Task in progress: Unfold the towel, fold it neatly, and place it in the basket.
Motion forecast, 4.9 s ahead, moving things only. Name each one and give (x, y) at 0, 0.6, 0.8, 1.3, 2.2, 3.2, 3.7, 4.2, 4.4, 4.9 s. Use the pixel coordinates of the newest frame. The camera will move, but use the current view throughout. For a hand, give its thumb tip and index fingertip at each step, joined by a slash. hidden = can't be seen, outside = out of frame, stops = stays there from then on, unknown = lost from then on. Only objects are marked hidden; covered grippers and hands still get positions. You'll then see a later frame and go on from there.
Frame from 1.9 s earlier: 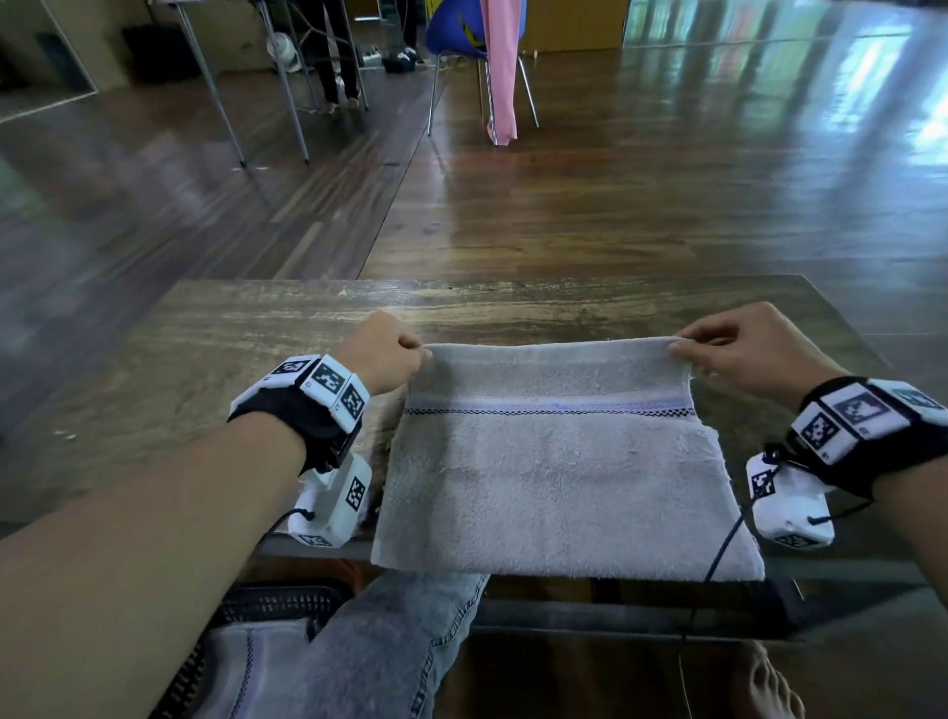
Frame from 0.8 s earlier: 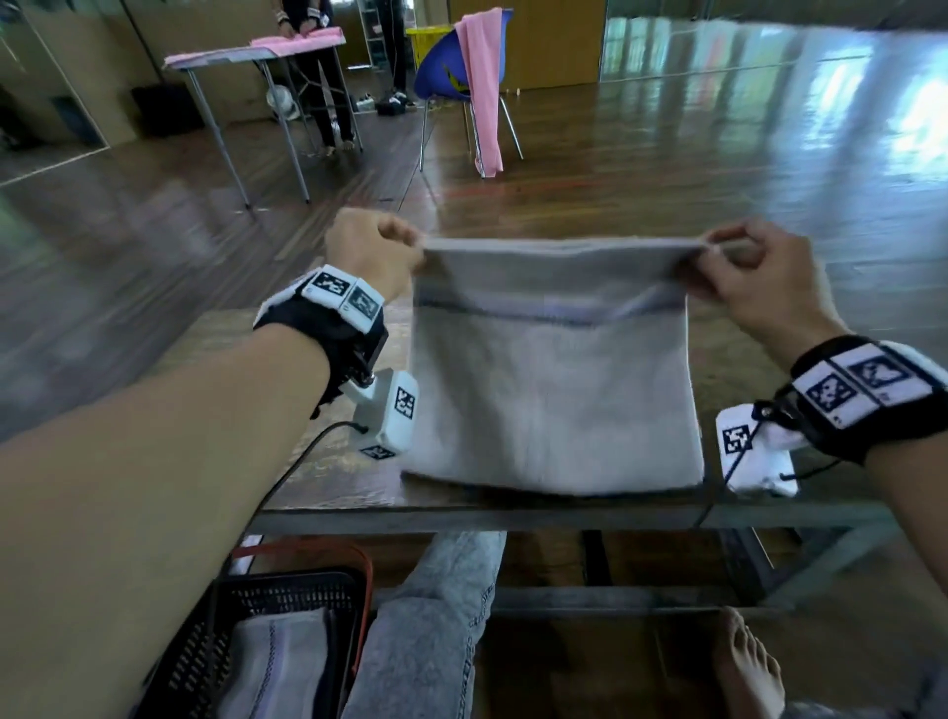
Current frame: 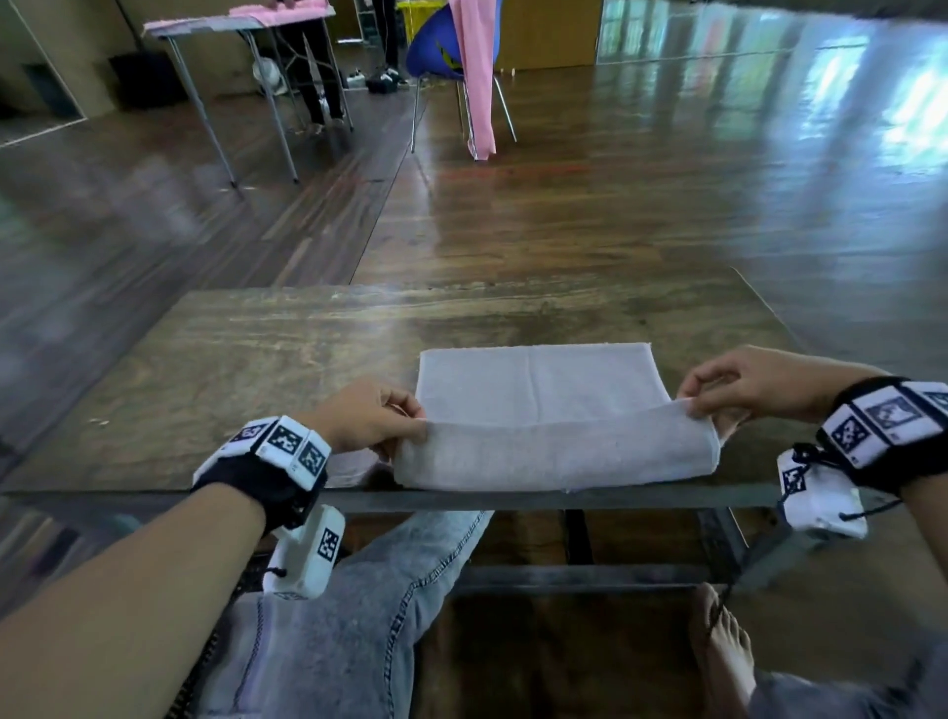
light grey towel with checkered stripe: (548, 415) (544, 394) (541, 393) (525, 305) (522, 362) (515, 386) (528, 396) (525, 398) stops
left hand: (422, 437)/(418, 433) (436, 361)/(430, 366) (435, 360)/(428, 359) (410, 333)/(411, 318) (410, 389)/(396, 397) (469, 390)/(445, 410) (504, 398)/(495, 361) (500, 402)/(479, 358) (479, 404)/(454, 359) (474, 401)/(444, 357)
right hand: (687, 413)/(682, 414) (629, 343)/(632, 348) (630, 342)/(634, 346) (660, 327)/(659, 309) (645, 374)/(650, 390) (560, 373)/(589, 401) (516, 404)/(507, 365) (533, 402)/(535, 360) (556, 397)/(572, 354) (551, 383)/(569, 353)

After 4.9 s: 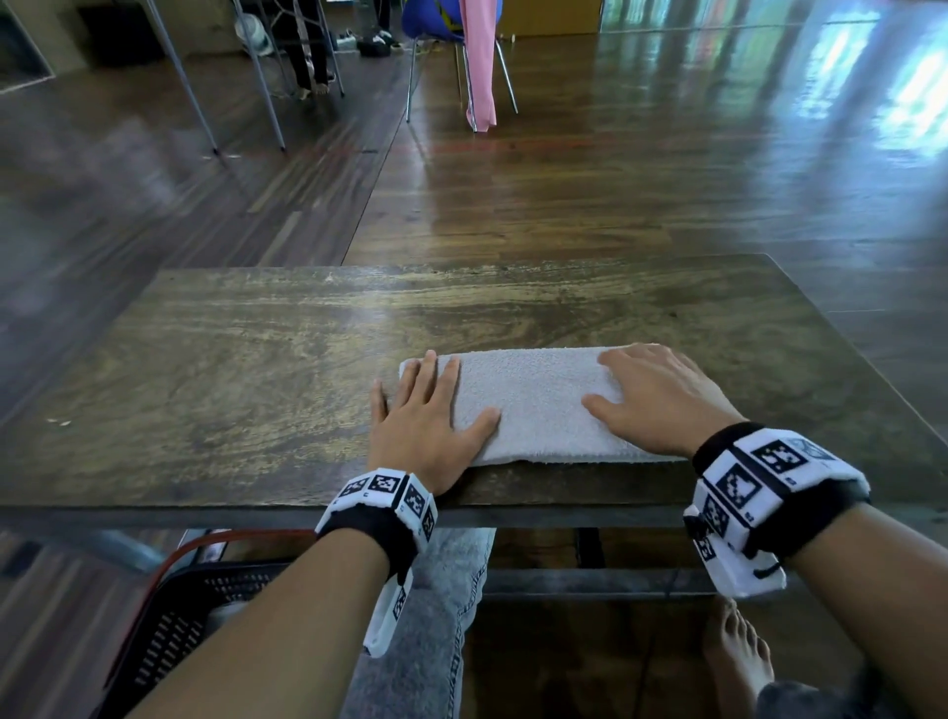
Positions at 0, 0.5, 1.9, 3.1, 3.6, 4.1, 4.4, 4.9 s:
light grey towel with checkered stripe: (542, 405) (520, 382) (541, 365) (539, 399) (548, 384) (542, 385) (530, 430) (514, 439)
left hand: (493, 407)/(456, 354) (460, 396)/(443, 383) (474, 413)/(470, 399) (494, 387)/(487, 422) (500, 346)/(488, 373) (486, 355)/(464, 353) (484, 359)/(472, 352) (500, 394)/(487, 357)
right hand: (580, 388)/(597, 352) (566, 406)/(560, 372) (574, 465)/(557, 418) (579, 380)/(576, 327) (568, 361)/(596, 309) (566, 359)/(559, 335) (554, 373)/(602, 400) (512, 403)/(513, 362)

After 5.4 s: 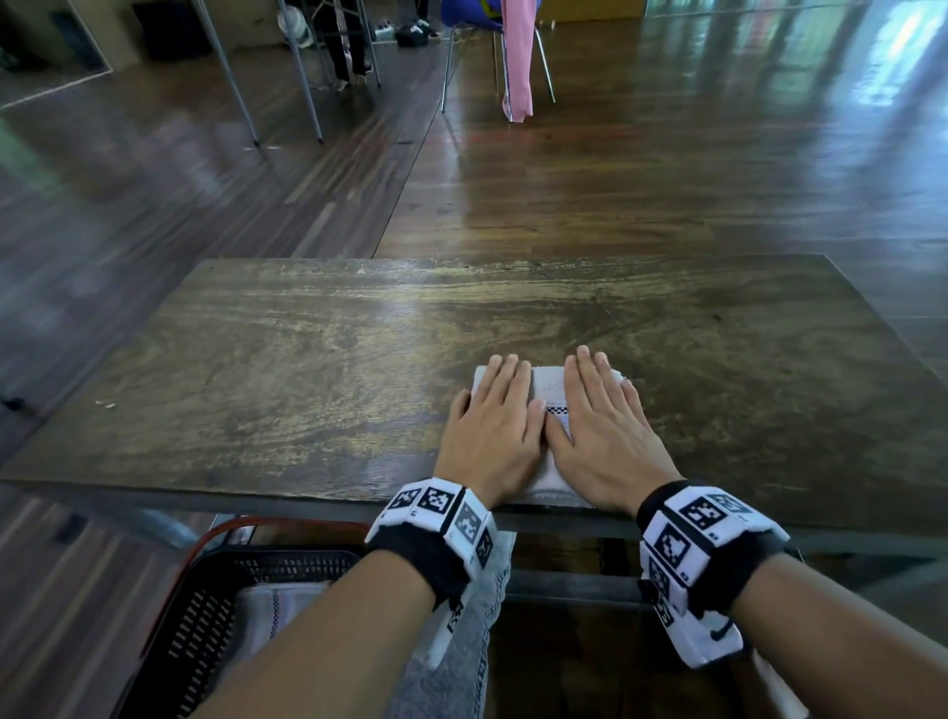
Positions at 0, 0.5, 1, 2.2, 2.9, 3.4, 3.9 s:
light grey towel with checkered stripe: (548, 430) (548, 434) (551, 433) (545, 422) (502, 418) (120, 575) (220, 674)
left hand: (537, 396)/(523, 354) (527, 395)/(517, 352) (506, 393)/(505, 356) (497, 383)/(478, 382) (454, 379)/(428, 373) (57, 587)/(65, 582) outside/(221, 712)
right hand: (548, 409)/(574, 356) (561, 415)/(591, 365) (586, 418)/(617, 372) (572, 373)/(597, 369) (545, 393)/(584, 351) (133, 514)/(137, 477) (223, 630)/(233, 589)

